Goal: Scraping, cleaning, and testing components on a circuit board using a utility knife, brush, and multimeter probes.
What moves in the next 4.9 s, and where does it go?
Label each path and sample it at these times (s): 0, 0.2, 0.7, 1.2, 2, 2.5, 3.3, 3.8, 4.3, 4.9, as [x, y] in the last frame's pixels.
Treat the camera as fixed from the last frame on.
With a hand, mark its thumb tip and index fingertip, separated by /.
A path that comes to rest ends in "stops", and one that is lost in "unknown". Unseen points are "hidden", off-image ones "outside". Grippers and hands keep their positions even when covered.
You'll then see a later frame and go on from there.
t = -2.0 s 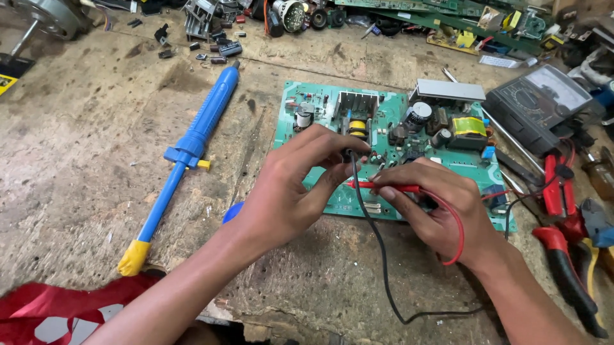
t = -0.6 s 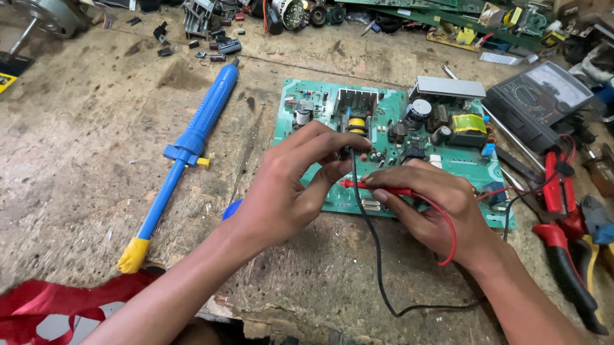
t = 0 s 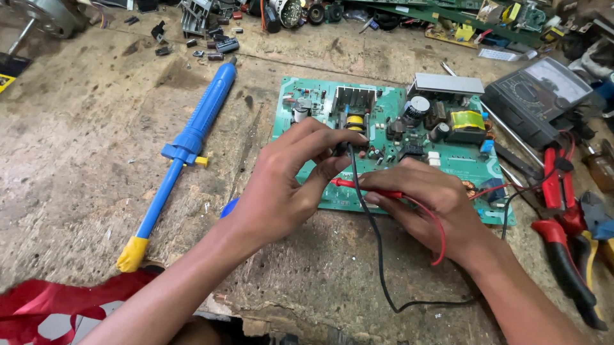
red multimeter probe: [368, 189] [366, 189] [363, 193] [363, 196] [361, 198] [356, 202] [354, 206] [350, 207] stops
black multimeter probe: [341, 149] [341, 150] [336, 144] [337, 141] [336, 141] [330, 138] [330, 136] stops
left hand: [344, 163]/[363, 139] [344, 164]/[363, 140] [343, 159]/[359, 136] [340, 156]/[352, 131] [340, 155]/[349, 127] [333, 150]/[343, 123] [335, 150]/[345, 121] [332, 150]/[341, 119] stops
right hand: [368, 202]/[360, 184] [368, 205]/[360, 186] [370, 208]/[357, 189] [362, 207]/[350, 191] [360, 211]/[349, 192] [355, 211]/[345, 200] [352, 214]/[338, 204] [348, 215]/[335, 204] stops

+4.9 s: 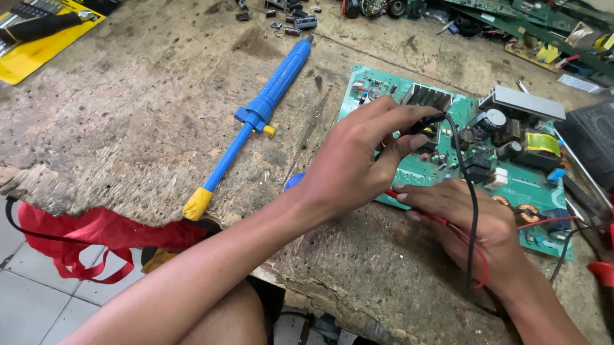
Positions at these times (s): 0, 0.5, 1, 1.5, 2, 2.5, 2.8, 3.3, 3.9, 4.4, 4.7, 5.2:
red multimeter probe: [416, 207] [416, 208] [418, 208] [426, 199] [435, 193] [452, 187] [456, 186] [468, 188] [462, 190] [460, 190] [450, 190] [446, 190]
black multimeter probe: [417, 126] [422, 128] [421, 128] [421, 129] [425, 130] [428, 134] [428, 135] [429, 136] [430, 137] [436, 146] [431, 138] [430, 137]
left hand: [418, 142]/[434, 110] [423, 143]/[438, 114] [423, 144]/[439, 113] [423, 145]/[440, 116] [421, 150]/[442, 118] [424, 153]/[444, 123] [425, 154]/[446, 125] [430, 154]/[446, 126] [431, 153]/[447, 128] [430, 159]/[454, 137] [434, 156]/[450, 131] [428, 153]/[450, 127]
right hand: [415, 211]/[402, 199] [412, 212]/[399, 201] [413, 212]/[402, 200] [427, 208]/[412, 194] [437, 206]/[429, 192] [462, 196]/[453, 185] [464, 195]/[456, 184] [471, 191]/[466, 186] [466, 194]/[464, 191] [464, 194]/[459, 191] [454, 199]/[447, 185] [448, 198]/[439, 187]

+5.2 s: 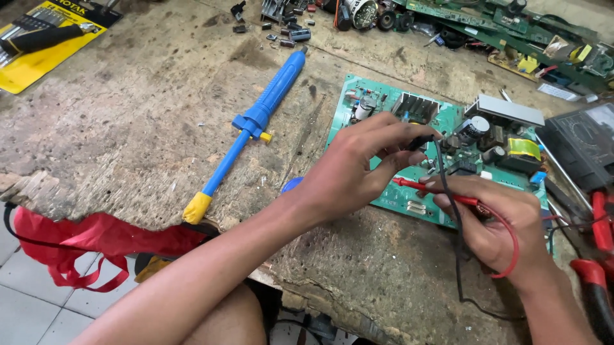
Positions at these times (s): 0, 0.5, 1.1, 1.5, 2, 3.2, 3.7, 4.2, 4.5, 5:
red multimeter probe: [435, 192] [425, 194] [425, 194] [420, 195] [418, 198] [416, 200] [416, 203] [415, 204] [415, 204] [406, 208]
black multimeter probe: [418, 142] [414, 137] [413, 135] [410, 133] [410, 132] [407, 130] [410, 133] [408, 132] [409, 131] [405, 128]
left hand: [416, 157]/[436, 133] [412, 153]/[429, 126] [413, 153]/[427, 125] [413, 151]/[425, 124] [412, 149]/[425, 121] [406, 147]/[421, 117] [411, 149]/[426, 121] [411, 149]/[426, 119] [411, 147]/[426, 119] [408, 142]/[420, 114]
right hand: [437, 199]/[428, 189] [426, 205]/[418, 192] [426, 206]/[420, 192] [420, 207]/[412, 196] [417, 212]/[409, 196] [412, 214]/[405, 198] [411, 213]/[404, 197] [410, 214]/[401, 198] [408, 214]/[400, 199] [404, 220]/[389, 203]

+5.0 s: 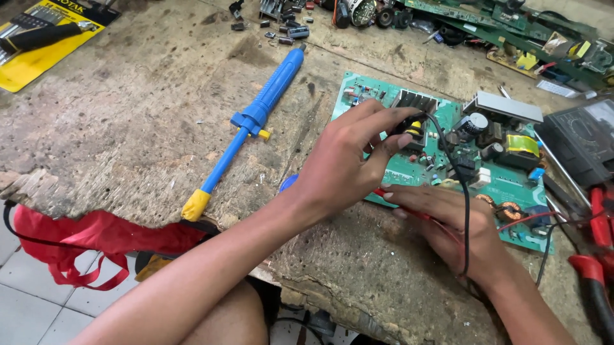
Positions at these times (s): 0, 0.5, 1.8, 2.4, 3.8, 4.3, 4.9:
red multimeter probe: [404, 204] [411, 201] [461, 179] [549, 157] [490, 169] [487, 167] [478, 169]
black multimeter probe: [403, 125] [402, 125] [415, 136] [454, 124] [422, 141] [424, 144] [414, 128]
left hand: [406, 139]/[417, 111] [406, 140]/[417, 111] [415, 145]/[423, 119] [450, 139]/[457, 134] [433, 155]/[440, 145] [435, 156]/[445, 148] [414, 143]/[441, 127]
right hand: [402, 216]/[387, 200] [408, 213]/[398, 196] [462, 182]/[454, 175] [542, 160]/[552, 152] [484, 178]/[480, 164] [485, 178]/[481, 162] [475, 179]/[469, 164]

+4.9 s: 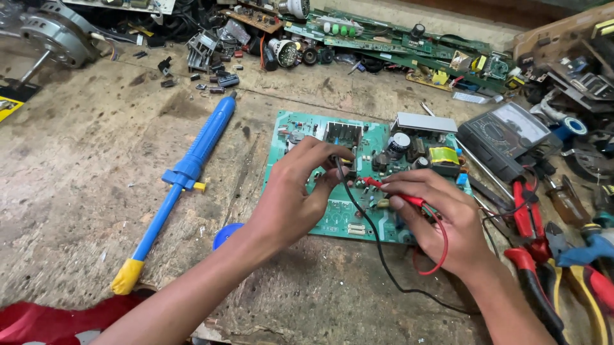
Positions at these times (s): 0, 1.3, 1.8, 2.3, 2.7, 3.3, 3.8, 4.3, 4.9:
red multimeter probe: [393, 192] [359, 205] [363, 206] [367, 215] [374, 214] [364, 218] [359, 218] [351, 222] [348, 221]
black multimeter probe: [331, 163] [302, 173] [303, 173] [302, 178] [308, 184] [304, 180] [302, 179] [301, 178] [309, 174]
left hand: [335, 176]/[353, 159] [305, 180]/[316, 176] [305, 182]/[315, 177] [316, 190]/[321, 183] [321, 196]/[327, 188] [318, 191]/[325, 183] [317, 189]/[324, 182] [313, 190]/[325, 179] [315, 189]/[322, 169]
right hand: [393, 202]/[385, 188] [361, 223]/[355, 206] [364, 220]/[360, 204] [368, 224]/[362, 215] [375, 220]/[372, 211] [364, 227]/[359, 214] [359, 229]/[353, 219] [357, 234]/[347, 220] [355, 235]/[345, 220]

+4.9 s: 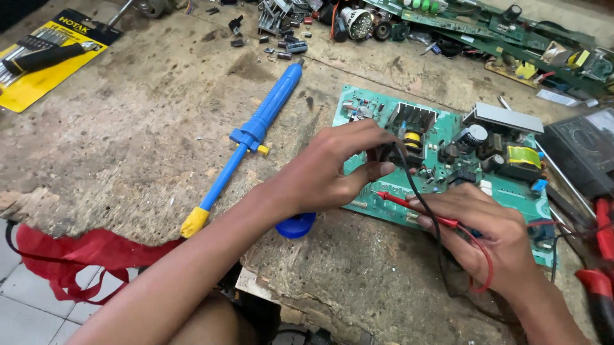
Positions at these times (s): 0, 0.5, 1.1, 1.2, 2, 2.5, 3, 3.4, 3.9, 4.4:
red multimeter probe: [417, 208] [413, 208] [412, 210] [411, 210] [411, 210] [410, 211] [405, 212] [403, 213] stops
black multimeter probe: [386, 152] [387, 151] [387, 150] [384, 147] [384, 146] [384, 143] [382, 142] stops
left hand: [390, 169]/[401, 149] [391, 169]/[403, 142] [390, 166]/[401, 144] [388, 165]/[399, 144] [387, 165]/[399, 140] [387, 162]/[397, 145] [386, 162]/[397, 143] [387, 162]/[394, 138] stops
right hand: [424, 223]/[414, 206] [419, 224]/[412, 204] [414, 226]/[408, 209] [415, 225]/[408, 208] [415, 224]/[408, 209] [414, 225]/[407, 209] [410, 228]/[400, 210] stops

